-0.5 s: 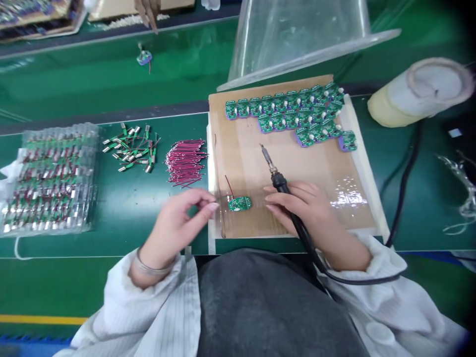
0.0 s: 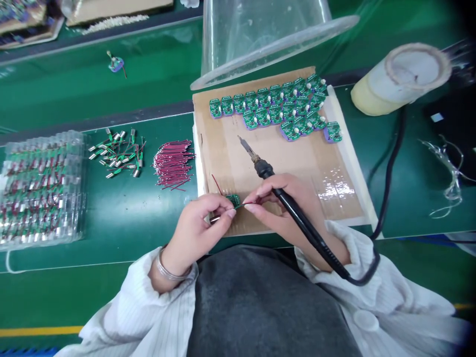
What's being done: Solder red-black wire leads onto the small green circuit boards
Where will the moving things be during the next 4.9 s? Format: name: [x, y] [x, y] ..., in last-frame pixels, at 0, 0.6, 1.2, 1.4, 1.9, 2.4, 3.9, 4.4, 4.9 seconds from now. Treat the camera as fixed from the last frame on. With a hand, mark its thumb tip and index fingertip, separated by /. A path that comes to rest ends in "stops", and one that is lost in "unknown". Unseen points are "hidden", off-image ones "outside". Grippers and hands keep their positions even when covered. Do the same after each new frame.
black soldering iron: [289, 203] [289, 202] [291, 200] [286, 201] [285, 202] [287, 201] [321, 205] [314, 218] [312, 218]
red-black lead with metal connector: [227, 211] [241, 202] [242, 202] [240, 203] [240, 203] [241, 204] hidden hidden hidden
left hand: [232, 211]/[233, 215] [240, 205]/[240, 209] [241, 206]/[241, 213] [239, 206]/[239, 208] [240, 208]/[240, 212] [241, 209]/[242, 213] [231, 203]/[230, 209] stops
right hand: [247, 204]/[258, 198] [248, 198]/[259, 197] [249, 202]/[258, 195] [245, 201]/[253, 199] [246, 201]/[255, 199] [249, 204]/[256, 199] [294, 208]/[299, 195] [284, 211]/[281, 208] [282, 211]/[278, 210]

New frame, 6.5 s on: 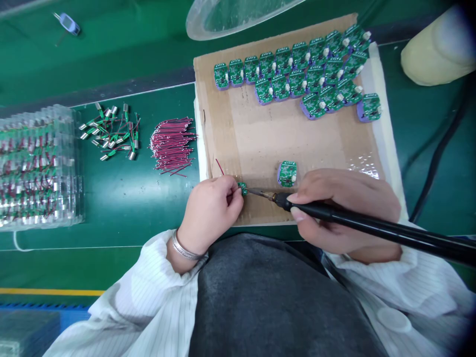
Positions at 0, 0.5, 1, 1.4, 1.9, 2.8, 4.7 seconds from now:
black soldering iron: [341, 216] [340, 220] [346, 217] [350, 215] [345, 216] [341, 215] [370, 225]

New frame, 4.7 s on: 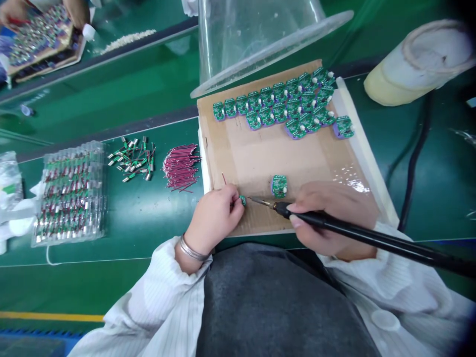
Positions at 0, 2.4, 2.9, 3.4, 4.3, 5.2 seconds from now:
black soldering iron: [335, 225] hidden [319, 215] [290, 216] [328, 202] [319, 222]
small green circuit board: [242, 200] [111, 66] [111, 66] [111, 66] hidden hidden
small green circuit board: [279, 185] [279, 185] [279, 185] [249, 194] stops
left hand: [238, 201]/[237, 207] [187, 191]/[189, 196] [199, 187]/[200, 190] [242, 205]/[244, 208] stops

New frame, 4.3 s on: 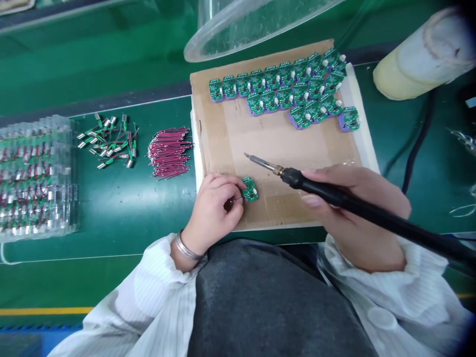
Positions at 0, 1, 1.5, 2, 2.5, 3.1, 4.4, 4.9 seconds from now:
black soldering iron: [342, 199] [329, 221] [328, 222] [332, 225] [329, 228] [327, 227] [327, 205] [270, 198]
left hand: [238, 198]/[243, 205] [238, 196]/[241, 204] [237, 197]/[242, 205] [237, 196]/[242, 204] [237, 196]/[242, 204] [237, 195]/[242, 204] [238, 196]/[242, 204] [176, 176]/[177, 174]
right hand: [299, 196]/[304, 177] [295, 211]/[293, 208] [296, 213]/[294, 211] [303, 214]/[302, 212] [299, 213]/[297, 215] [298, 214]/[295, 214] [289, 194]/[277, 178] [257, 199]/[245, 193]

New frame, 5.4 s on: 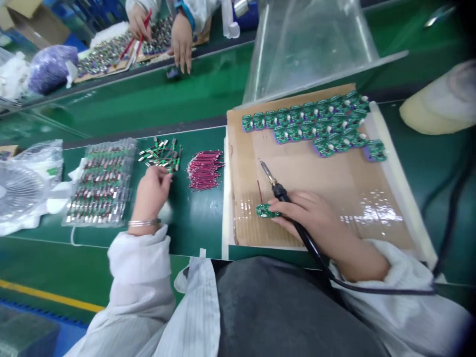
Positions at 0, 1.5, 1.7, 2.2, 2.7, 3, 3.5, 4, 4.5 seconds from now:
black soldering iron: [296, 219] [341, 212] [342, 212] [339, 212] [341, 212] [344, 210] [336, 214] stops
red-black lead with metal connector: [170, 171] [284, 206] [285, 207] [284, 207] [287, 206] [288, 207] [287, 212] [279, 211] [266, 217]
left hand: [171, 176]/[169, 171] [284, 211]/[282, 215] [284, 210]/[284, 218] [282, 211]/[286, 222] [287, 213]/[285, 215] [288, 210]/[287, 219] [290, 211]/[285, 221] [282, 210]/[279, 213] [284, 213]/[283, 216]
right hand: [277, 217]/[271, 209] [288, 210]/[305, 202] [288, 210]/[306, 203] [288, 212]/[304, 202] [294, 211]/[311, 202] [297, 210]/[313, 202] [290, 212]/[300, 204] [292, 210]/[306, 201] [290, 210]/[302, 204]

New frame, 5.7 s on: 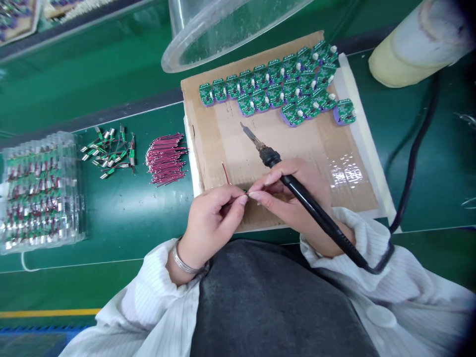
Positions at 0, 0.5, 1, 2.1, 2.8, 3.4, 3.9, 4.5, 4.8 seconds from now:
black soldering iron: [298, 190] [295, 192] [316, 191] [354, 224] [339, 221] [335, 223] stops
red-black lead with metal connector: [245, 194] [242, 198] [223, 206] hidden hidden hidden hidden hidden hidden
left hand: [244, 198]/[247, 209] [242, 202]/[245, 210] [238, 199]/[240, 205] stops
right hand: [251, 196]/[265, 188] [247, 201]/[259, 187] [274, 183]/[268, 168] [316, 215]/[321, 211] [302, 213]/[298, 212] [301, 215]/[298, 216] [299, 212]/[298, 211] stops

